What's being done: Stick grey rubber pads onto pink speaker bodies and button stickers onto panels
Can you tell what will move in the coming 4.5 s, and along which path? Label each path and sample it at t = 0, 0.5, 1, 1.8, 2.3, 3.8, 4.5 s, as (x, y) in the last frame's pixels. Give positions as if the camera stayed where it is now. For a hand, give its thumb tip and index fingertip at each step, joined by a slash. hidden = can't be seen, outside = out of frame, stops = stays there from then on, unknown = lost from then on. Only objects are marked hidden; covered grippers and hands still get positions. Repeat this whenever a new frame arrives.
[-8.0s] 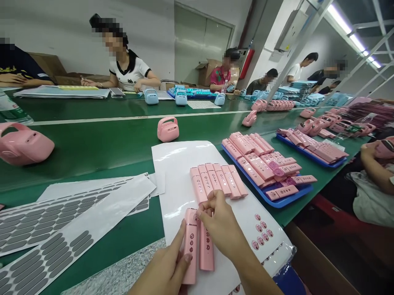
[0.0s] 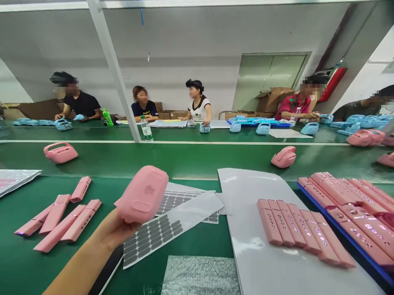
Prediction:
pink speaker body: (143, 194) (126, 212) (133, 225) (140, 230) (151, 235) (150, 239) (150, 240)
sheet of grey rubber pads: (172, 225) (172, 225) (172, 225) (175, 223) (176, 228) (154, 223) (154, 223)
grey rubber pad: hidden hidden hidden hidden (185, 204) (169, 197) (168, 198)
left hand: (138, 204)/(143, 190) (122, 222)/(129, 206) (126, 227)/(128, 212) (139, 227)/(143, 214) (149, 223)/(152, 218) (151, 222)/(153, 226) (153, 225)/(151, 229)

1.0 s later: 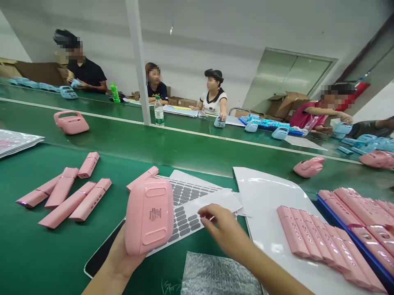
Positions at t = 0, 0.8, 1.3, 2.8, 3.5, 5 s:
pink speaker body: (149, 216) (157, 223) (170, 230) (171, 235) (170, 236) (168, 229)
sheet of grey rubber pads: (192, 216) (192, 219) (197, 226) stops
grey rubber pad: hidden hidden hidden (182, 220) (181, 219) (176, 212)
grey rubber pad: hidden hidden (206, 201) (205, 194) (204, 195) (177, 254)
left hand: (141, 217)/(142, 200) (156, 219)/(159, 205) (170, 217)/(171, 211) (172, 216)/(173, 220) (173, 220)/(170, 223) (169, 215)/(173, 223)
right hand: (202, 223)/(199, 217) (202, 224)/(199, 205) (206, 212)/(210, 205) (190, 209)/(209, 196) (190, 208)/(209, 198) (184, 249)/(186, 254)

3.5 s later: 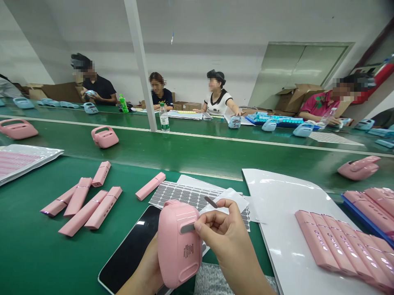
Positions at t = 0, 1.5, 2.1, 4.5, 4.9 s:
pink speaker body: (179, 243) (177, 236) (177, 236) (205, 144) (205, 144)
pink speaker body: (105, 137) (105, 137) (105, 137) (105, 137) (142, 133)
grey rubber pad: (188, 228) (184, 218) (184, 217) hidden hidden
grey rubber pad: (211, 202) (185, 265) (185, 262) hidden hidden
left hand: (181, 227)/(179, 230) (176, 222)/(181, 230) (177, 224)/(185, 226) (191, 134)/(188, 130) (131, 134)/(125, 131)
right hand: (196, 217)/(217, 205) (192, 259)/(194, 265) (194, 259)/(193, 264) unknown

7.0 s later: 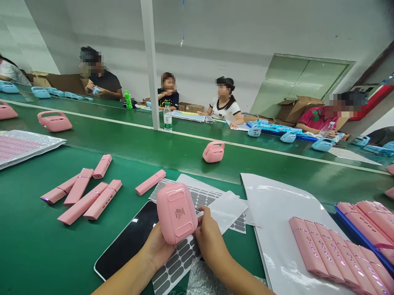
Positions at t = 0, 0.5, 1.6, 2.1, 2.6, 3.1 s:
pink speaker body: (177, 213) (182, 219) (184, 221) stops
grey rubber pad: hidden (201, 206) (189, 211) stops
grey rubber pad: hidden (220, 186) (211, 190) stops
left hand: (179, 218)/(179, 206) (179, 209)/(184, 206) (180, 212)/(186, 201) (179, 211)/(188, 202) (180, 211)/(191, 208) (181, 210)/(190, 202)
right hand: (197, 232)/(196, 209) (210, 195)/(224, 188) (199, 202)/(214, 192) stops

